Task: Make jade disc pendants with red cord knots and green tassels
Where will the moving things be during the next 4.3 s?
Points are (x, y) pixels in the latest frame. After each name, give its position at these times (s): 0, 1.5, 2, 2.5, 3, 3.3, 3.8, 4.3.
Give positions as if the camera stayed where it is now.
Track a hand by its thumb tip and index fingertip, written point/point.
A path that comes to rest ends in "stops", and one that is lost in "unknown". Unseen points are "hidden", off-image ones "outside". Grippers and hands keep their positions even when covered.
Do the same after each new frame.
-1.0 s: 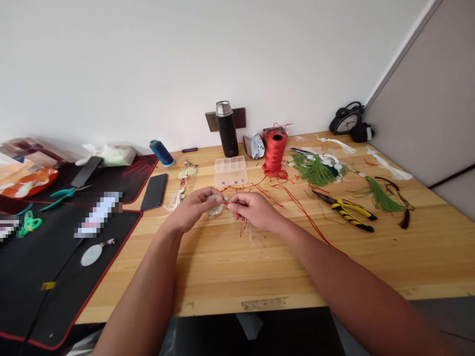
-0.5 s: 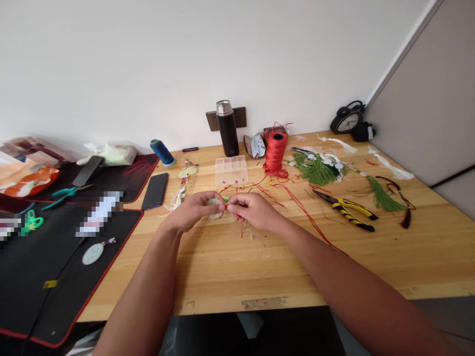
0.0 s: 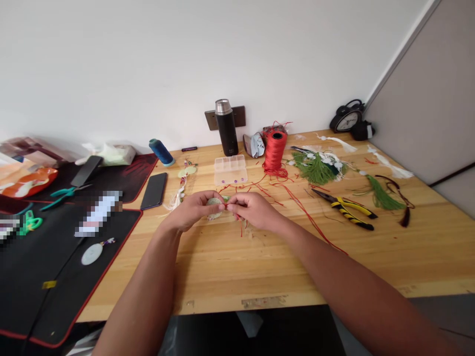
pale jade disc pendant with red cord: (214, 207) (213, 220) (210, 222) (209, 219) (208, 218) (206, 218) (204, 215) (204, 214)
left hand: (226, 208)/(224, 207) (224, 216)/(222, 216) (225, 218)/(225, 217) (224, 209)/(222, 213) (222, 210)/(220, 214) (221, 210)/(219, 214) (219, 206)/(217, 210) (219, 204)/(216, 210)
right hand: (227, 207)/(231, 214) (226, 215)/(231, 221) (226, 215)/(231, 220) (227, 214)/(230, 220) (226, 214)/(231, 219) (226, 214)/(230, 219) (237, 192)/(237, 196) (239, 187)/(241, 190)

